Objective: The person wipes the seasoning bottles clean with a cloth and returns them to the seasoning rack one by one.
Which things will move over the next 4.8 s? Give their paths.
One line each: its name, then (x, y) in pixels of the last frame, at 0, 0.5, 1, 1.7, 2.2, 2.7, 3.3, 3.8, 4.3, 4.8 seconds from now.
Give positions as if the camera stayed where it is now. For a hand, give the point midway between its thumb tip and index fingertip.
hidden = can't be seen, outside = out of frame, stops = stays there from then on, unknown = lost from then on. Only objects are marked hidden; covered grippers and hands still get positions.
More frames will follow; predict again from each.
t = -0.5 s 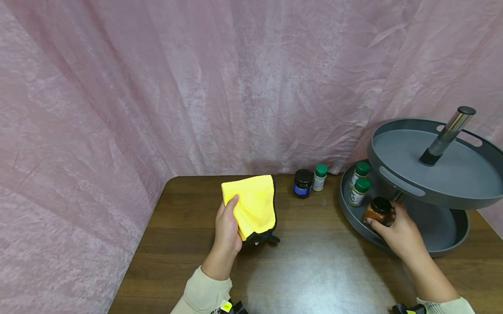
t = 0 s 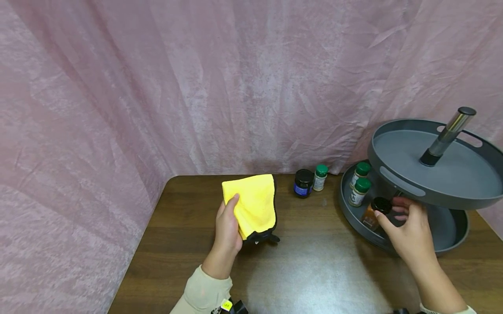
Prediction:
yellow cloth: (251, 207) (251, 208) (251, 209) (253, 210) (253, 211) (254, 211) (256, 210) (259, 210) (263, 210) (269, 211)
dark jar with blue label: (303, 183) (303, 183) (303, 183) (303, 183) (303, 183) (301, 185) (301, 187) (291, 203) (286, 211) (291, 209)
left hand: (238, 191) (238, 191) (238, 192) (239, 193) (240, 193) (241, 194) (242, 192) (248, 194) (261, 200) (272, 208)
right hand: (382, 205) (365, 202) (337, 194) (313, 187) (306, 183) (302, 182) (302, 184) (286, 202) (280, 211) (283, 207)

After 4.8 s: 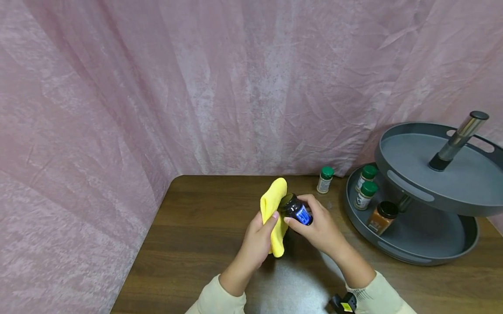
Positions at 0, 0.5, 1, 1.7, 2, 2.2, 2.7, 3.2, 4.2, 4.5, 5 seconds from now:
dark jar with blue label: (296, 211) (297, 215) (290, 224) (295, 213) (295, 218) (292, 223) (289, 224) (293, 214) (287, 225) (287, 220) (291, 216)
left hand: (277, 209) (280, 208) (275, 205) (276, 206) (281, 208) (282, 210) (272, 206) (273, 206) (271, 205) (263, 201) (278, 210)
right hand: (288, 209) (286, 213) (277, 222) (284, 210) (284, 216) (281, 223) (276, 223) (281, 211) (274, 225) (276, 217) (289, 206)

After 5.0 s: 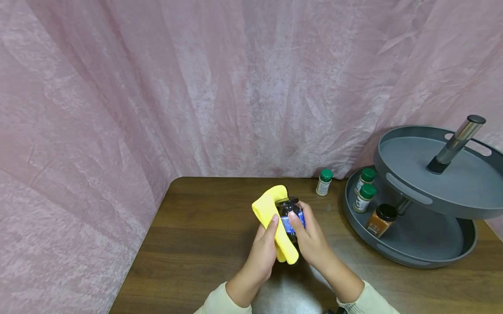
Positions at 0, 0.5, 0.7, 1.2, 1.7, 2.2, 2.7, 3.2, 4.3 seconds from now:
dark jar with blue label: (291, 218) (298, 214) (294, 218) (281, 220) (295, 209) (280, 218) (279, 216) (285, 214) (292, 212)
left hand: (277, 212) (285, 213) (280, 210) (267, 208) (280, 210) (266, 207) (267, 206) (273, 209) (277, 211)
right hand: (288, 208) (294, 203) (288, 206) (278, 213) (290, 205) (278, 215) (280, 212) (283, 211) (288, 207)

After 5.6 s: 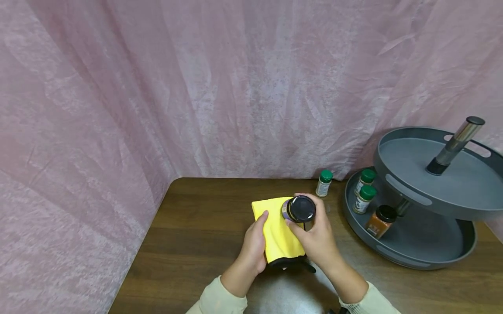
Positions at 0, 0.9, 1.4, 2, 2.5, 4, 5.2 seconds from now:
yellow cloth: (279, 231) (274, 227) (284, 239) (276, 229) (270, 222) stops
dark jar with blue label: (298, 210) (296, 211) (296, 210) (295, 212) (323, 209) (420, 231) (408, 234)
left hand: (271, 213) (265, 210) (276, 216) (268, 211) (260, 204) stops
right hand: (290, 208) (288, 207) (290, 208) (287, 207) (317, 207) (411, 225) (402, 228)

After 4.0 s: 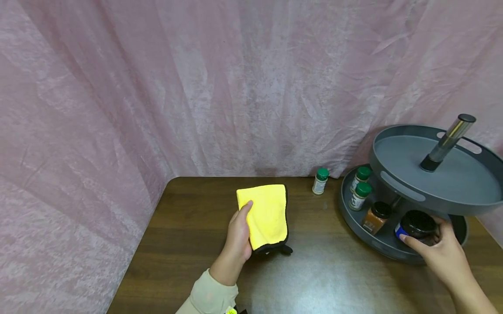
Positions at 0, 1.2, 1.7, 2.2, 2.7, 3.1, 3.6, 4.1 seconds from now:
dark jar with blue label: (414, 227) (402, 229) (381, 220) (368, 207) (361, 196) (361, 190) stops
right hand: (405, 221) (396, 224) (380, 218) (373, 205) (367, 196) (368, 190) (329, 178) (318, 171)

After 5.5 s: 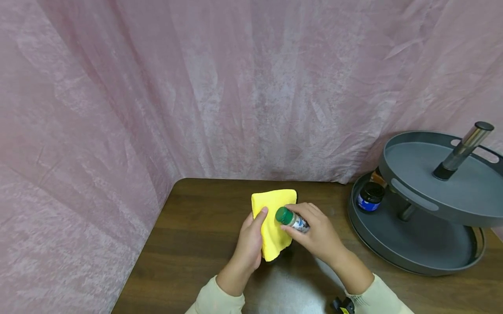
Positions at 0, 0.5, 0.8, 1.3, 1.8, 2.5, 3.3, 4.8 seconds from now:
yellow cloth: (273, 222) (279, 224) (284, 223) (279, 222) (281, 225) (277, 224) (288, 232) (280, 225)
small white bottle with green cap: (292, 220) (295, 219) (296, 224) (291, 231) (295, 223) (289, 231) (300, 213) (292, 212)
left hand: (268, 206) (281, 214) (284, 214) (284, 217) (284, 217) (277, 212) (288, 219) (282, 212)
right hand: (282, 217) (284, 216) (286, 222) (278, 230) (285, 219) (277, 229) (294, 205) (290, 204)

